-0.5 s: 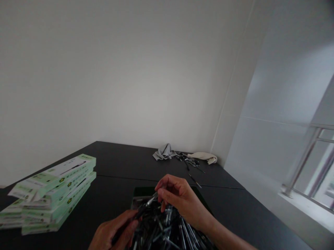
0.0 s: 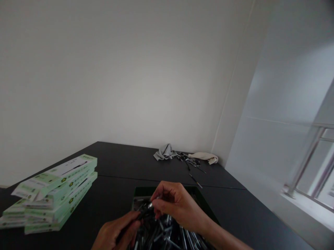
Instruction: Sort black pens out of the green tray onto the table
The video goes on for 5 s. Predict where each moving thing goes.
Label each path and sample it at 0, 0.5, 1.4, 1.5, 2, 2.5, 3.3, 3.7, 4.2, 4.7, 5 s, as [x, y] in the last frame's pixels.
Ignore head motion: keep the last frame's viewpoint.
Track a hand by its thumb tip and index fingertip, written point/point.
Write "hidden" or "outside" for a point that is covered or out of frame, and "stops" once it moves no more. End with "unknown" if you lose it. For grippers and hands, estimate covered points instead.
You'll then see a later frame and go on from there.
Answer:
black pen: hidden [132, 224] [119, 210] [119, 210] [120, 207] [118, 207] [115, 210] [118, 208] [127, 222] [133, 228] [134, 229]
clear pen cap: [151, 205] [144, 205] [126, 184] [125, 183] [127, 185] [125, 184] [124, 185] [126, 187] [138, 203] [145, 211] [147, 212]
clear pen cap: hidden hidden hidden hidden hidden hidden hidden [148, 205] [146, 217] hidden hidden
right hand: [150, 202]/[153, 204] [141, 205]/[143, 204] [170, 240]/[164, 234] [173, 242]/[166, 232] [157, 212]/[154, 213] [153, 214]/[152, 212] [146, 227]/[146, 231] [151, 209]/[151, 209] [153, 222]/[153, 224] [143, 221]/[136, 214] [143, 216]/[144, 216]

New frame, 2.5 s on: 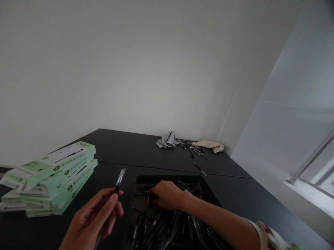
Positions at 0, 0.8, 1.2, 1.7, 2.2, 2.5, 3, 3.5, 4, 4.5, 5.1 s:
black pen: [112, 203] [110, 205] [113, 203] [124, 217] [132, 222] [133, 224] [131, 226] [128, 229] [121, 216] [122, 214] [129, 213]
clear pen cap: [121, 176] [120, 177] [123, 179] [138, 196] [145, 206] [147, 208] [139, 213] [136, 206] [148, 192] hidden hidden
clear pen cap: hidden hidden [149, 195] [146, 213] hidden hidden hidden [144, 232] [139, 212] [136, 211] [161, 190]
left hand: [122, 193]/[122, 192] [117, 196]/[119, 195] [117, 196]/[122, 196] [142, 212]/[146, 223] [147, 221]/[150, 229] [147, 224]/[158, 214] [142, 229]/[147, 239] [135, 230]/[143, 242] [137, 213]/[140, 218] [136, 213]/[135, 226] [132, 219]/[143, 203]
right hand: [155, 202]/[154, 200] [148, 215]/[148, 219] [153, 199]/[152, 199] [153, 219]/[154, 222] [142, 220]/[134, 211] [142, 213]/[143, 212] [135, 209]/[142, 210] [136, 193]/[147, 196] [152, 193]/[149, 193] [136, 217]/[129, 204] [155, 196]/[156, 188]

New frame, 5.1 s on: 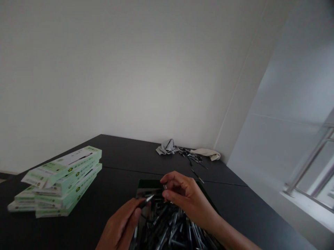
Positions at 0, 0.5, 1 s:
black pen: [137, 209] [144, 216] [147, 218]
clear pen cap: [165, 187] [171, 207] [170, 209]
left hand: [141, 213]/[148, 202] [149, 221]/[154, 213] [150, 222]/[157, 217]
right hand: [161, 192]/[161, 186] [168, 212]/[166, 207] [169, 215]/[167, 213]

